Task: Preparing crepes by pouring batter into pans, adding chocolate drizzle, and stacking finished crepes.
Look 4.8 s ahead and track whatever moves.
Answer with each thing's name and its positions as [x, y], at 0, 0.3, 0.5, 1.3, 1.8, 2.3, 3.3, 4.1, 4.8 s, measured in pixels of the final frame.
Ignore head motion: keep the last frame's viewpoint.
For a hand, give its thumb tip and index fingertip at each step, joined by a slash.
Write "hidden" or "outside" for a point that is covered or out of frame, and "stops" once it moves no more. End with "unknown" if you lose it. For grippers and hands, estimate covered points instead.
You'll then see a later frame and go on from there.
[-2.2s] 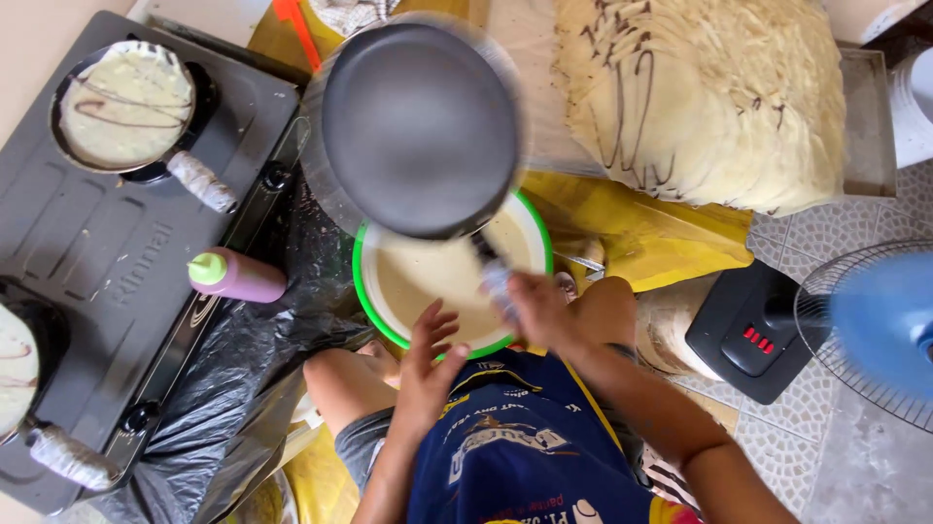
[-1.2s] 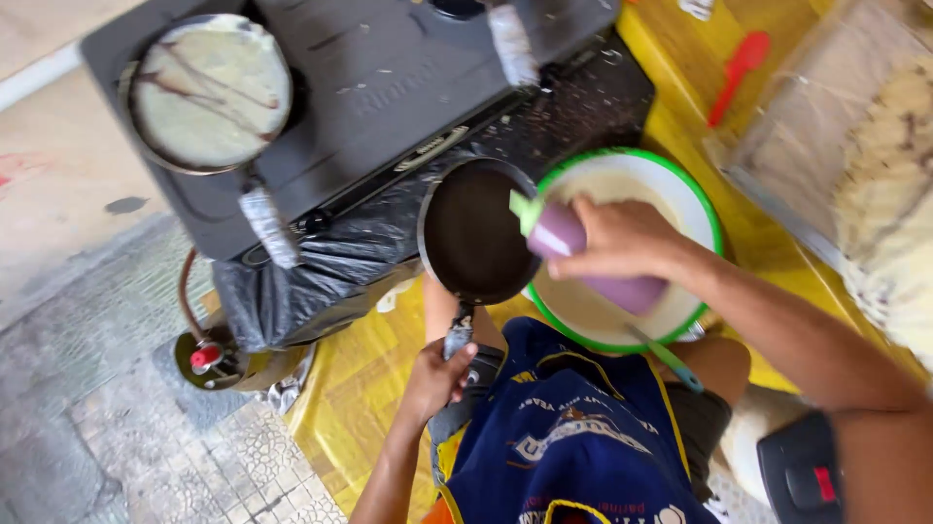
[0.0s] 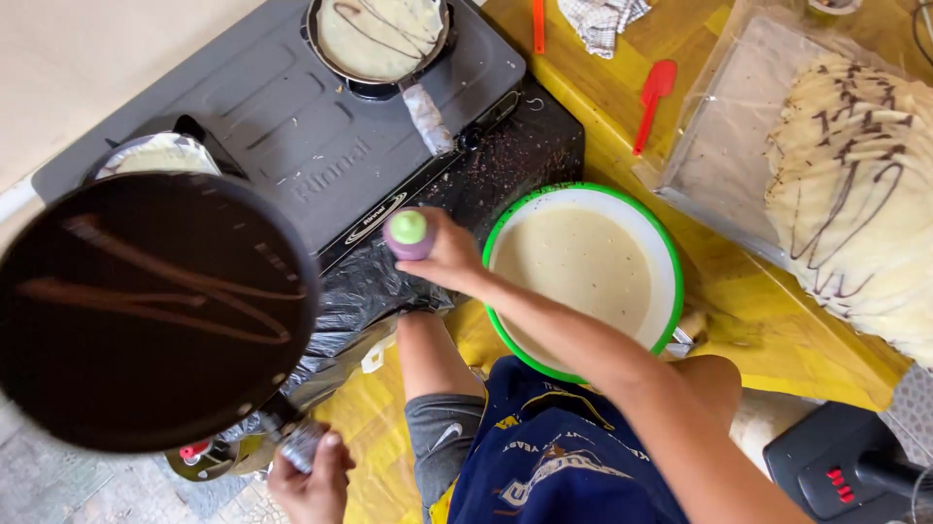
small black frying pan with wrapped handle: [153, 309] [224, 303] [423, 251] [558, 257] [565, 249] [562, 243] [641, 287] [601, 272] [606, 304]
purple squeeze bottle with green cap: [410, 236] [382, 234] stops
metal ladle with green handle: hidden hidden hidden [700, 323] [664, 292] [674, 276] [719, 289] [677, 327] [629, 366]
left hand: [335, 434]/[332, 428] [362, 439]/[360, 426] [440, 396]/[431, 411] [509, 333]/[479, 340] [525, 320]/[514, 345] [532, 345]/[538, 365] [571, 366]/[556, 382] [527, 348]/[498, 352] [509, 358]/[503, 364]
right hand: [405, 268]/[416, 215] [393, 279]/[414, 208] [557, 320]/[555, 302] [767, 369]/[769, 354] [729, 360]/[729, 326] [751, 354]/[750, 323] [769, 378]/[778, 349] [719, 384]/[721, 368] [624, 380]/[641, 382]

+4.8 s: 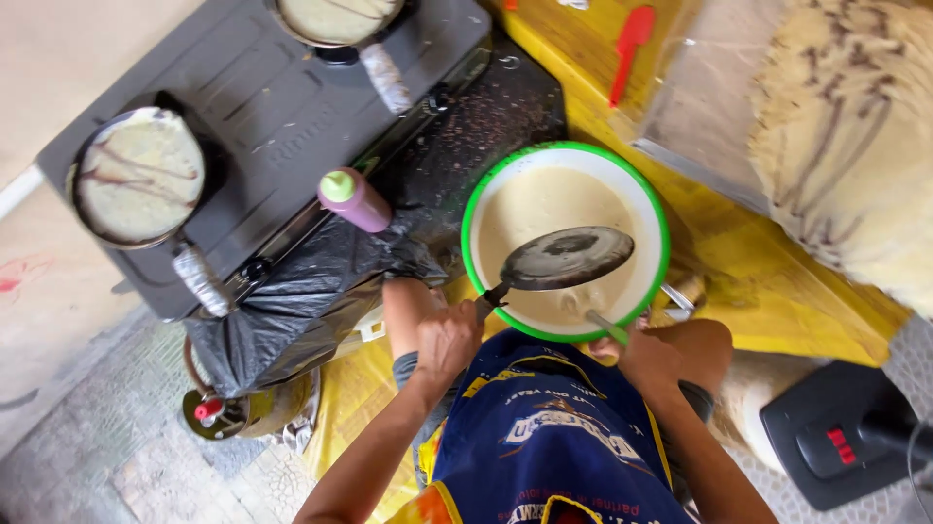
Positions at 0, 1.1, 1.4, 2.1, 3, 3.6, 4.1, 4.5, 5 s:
small black frying pan with wrapped handle: [567, 258] [404, 27] outside [355, 21] stops
small black frying pan with wrapped handle: [338, 12] outside [633, 5] [882, 160] [430, 128] [227, 268] [519, 257] [548, 246] [285, 196]
purple squeeze bottle with green cap: [356, 201] [356, 201] [356, 201] [356, 201] [375, 195] [387, 191] [590, 283] [663, 280] [456, 182]
metal ladle with green handle: [605, 325] [620, 337] stops
left hand: [474, 313]/[468, 320] [423, 145]/[430, 162] [375, 62]/[389, 85] [449, 216]/[507, 242] [495, 316]/[479, 272] [314, 384]/[323, 393] [496, 353]/[487, 362] [522, 343]/[510, 351] [373, 332]/[363, 343]
right hand: [596, 337]/[615, 339] [488, 7]/[463, 21] [701, 192]/[665, 181] [857, 306]/[928, 267] [493, 289]/[477, 303] [380, 203]/[400, 162] [564, 300]/[591, 261] [631, 311]/[659, 281] [438, 209]/[458, 155]

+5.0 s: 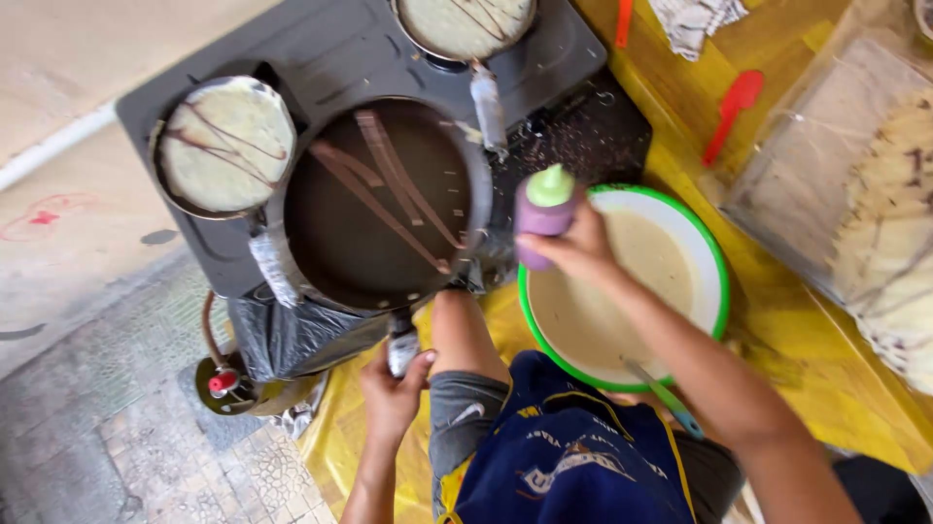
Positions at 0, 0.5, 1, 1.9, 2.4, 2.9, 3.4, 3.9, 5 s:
small black frying pan with wrapped handle: [382, 204] [369, 190] [612, 185] outside [531, 244] [584, 270] [581, 280] [612, 273] [665, 239]
purple squeeze bottle with green cap: [545, 218] [490, 210] [444, 203] stops
metal ladle with green handle: [662, 394] [662, 394] [662, 394] [662, 394] [662, 394] [662, 394] [694, 348] [722, 355] [725, 340]
red plastic spatula: [733, 112] [733, 112] [765, 132] outside [710, 187] [747, 131] stops
left hand: [433, 352]/[419, 360] [440, 336]/[423, 343] [569, 316]/[550, 317] outside [502, 376]/[488, 390] [544, 378]/[520, 397] [537, 365]/[510, 379] [557, 331]/[532, 345] [601, 335]/[589, 352]
right hand: [523, 242]/[552, 191] [581, 170]/[593, 144] [745, 198]/[746, 182] outside [687, 235]/[702, 199] [650, 330]/[669, 312] [718, 373]/[718, 377] [782, 426]/[783, 390] [803, 431]/[791, 395]

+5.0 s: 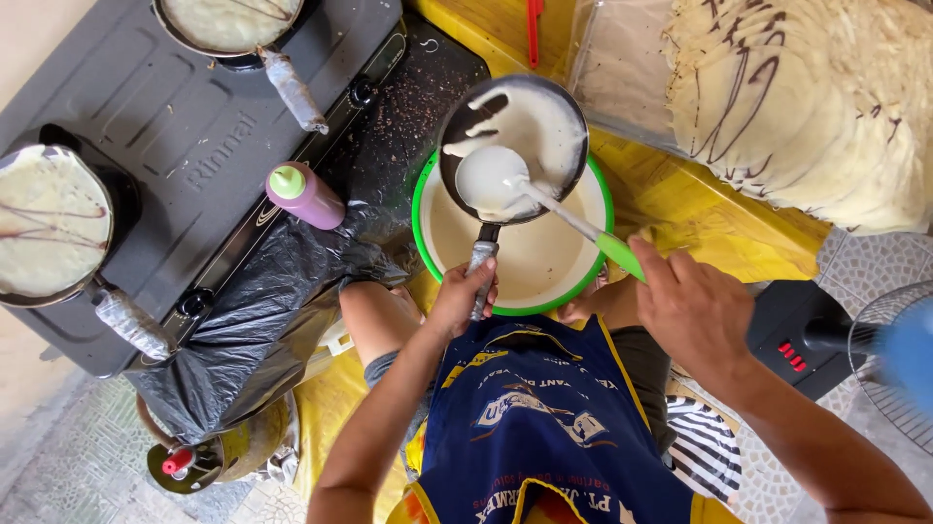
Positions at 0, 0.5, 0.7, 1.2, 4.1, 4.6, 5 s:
small black frying pan with wrapped handle: [513, 150] [532, 212] [544, 204] [572, 205] [521, 212] [522, 221] [536, 224]
metal ladle with green handle: [561, 214] [582, 207] [622, 183] [621, 198] [590, 301] stops
left hand: [493, 260]/[492, 280] [497, 284]/[476, 304] [496, 295]/[482, 311] [511, 309]/[506, 324] [478, 301]/[451, 310] [480, 304]/[454, 311] [499, 314]/[489, 327]
right hand: [658, 268]/[636, 240] [640, 267]/[642, 231] [673, 261]/[679, 223] [692, 266]/[685, 231] unknown

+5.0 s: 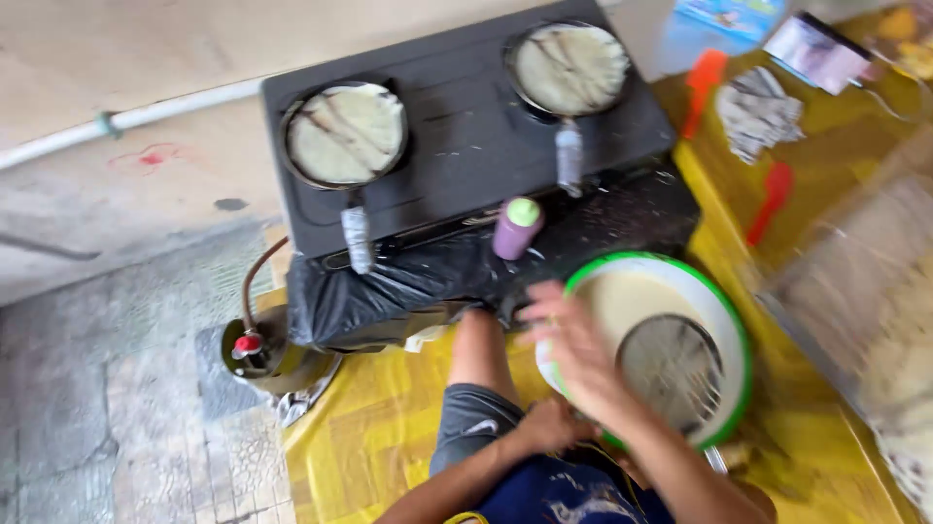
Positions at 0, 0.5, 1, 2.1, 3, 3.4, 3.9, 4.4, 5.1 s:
small black frying pan with wrapped handle: [669, 373] [628, 254] [339, 146] [328, 139] stops
small black frying pan with wrapped handle: [344, 134] [322, 121] [616, 199] outside [402, 270] [615, 352] [652, 363] [407, 226] [606, 302]
purple squeeze bottle with green cap: [516, 229] [516, 229] [516, 229] [516, 229] [517, 238] [672, 413] [748, 490] [553, 254] [502, 236]
metal ladle with green handle: [680, 475] [680, 475] [680, 475] [680, 475] [680, 475] [680, 475] [680, 475] [671, 463] [658, 448]
left hand: [595, 426]/[575, 430] [506, 334]/[507, 354] [350, 223]/[358, 240] [611, 362]/[615, 372] [428, 404]/[424, 406] [558, 429]/[539, 446] [587, 437]/[572, 448] [446, 371]/[438, 377] [541, 392]/[512, 394]
right hand: [589, 339]/[587, 321] [332, 197]/[327, 207] [676, 383]/[635, 347] outside [496, 246]/[538, 220] [644, 423]/[662, 380] [702, 468]/[736, 441] [535, 269]/[575, 235] [624, 465]/[668, 460]

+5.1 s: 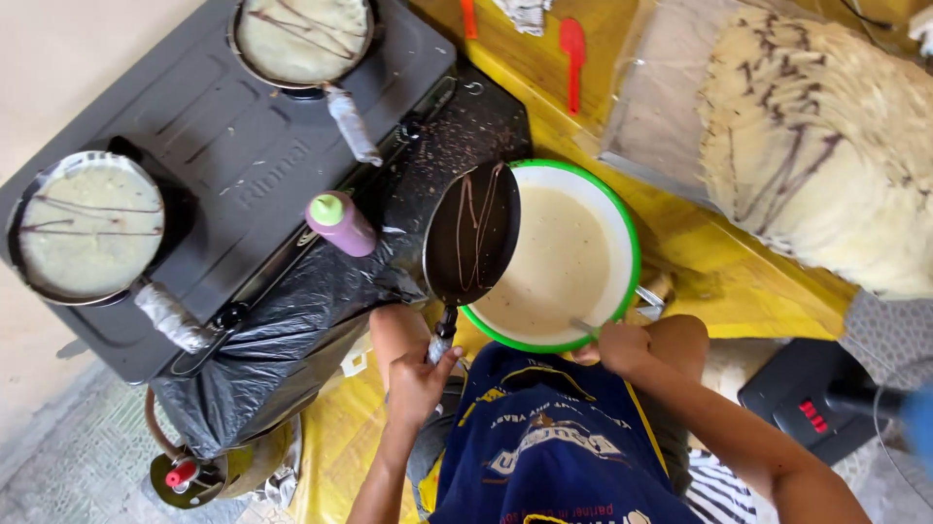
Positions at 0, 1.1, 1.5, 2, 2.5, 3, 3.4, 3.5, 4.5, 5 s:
small black frying pan with wrapped handle: [472, 233] [521, 233] [502, 231] [545, 201] [580, 256] [601, 252] [527, 252] [518, 246] [547, 255] [529, 239]
metal ladle with green handle: [586, 329] [605, 266] [613, 225] [603, 266] [622, 251] [652, 243] [659, 260] [631, 297] [593, 332] [607, 333]
left hand: [457, 349]/[434, 367] [487, 304]/[481, 328] [467, 317]/[476, 343] [519, 301]/[524, 327] [535, 329]/[520, 349] [541, 350]/[535, 371] [495, 341]/[475, 351] [477, 331]/[445, 337] [476, 328]/[467, 333] [476, 323]/[460, 321]
right hand: [570, 358]/[603, 330] [672, 313]/[659, 281] [681, 283]/[671, 249] [689, 324]/[671, 291] [669, 310]/[669, 277] [698, 314]/[703, 275] [692, 323]/[698, 299] [664, 339]/[662, 317] [600, 345]/[605, 333] [457, 188]/[457, 151]

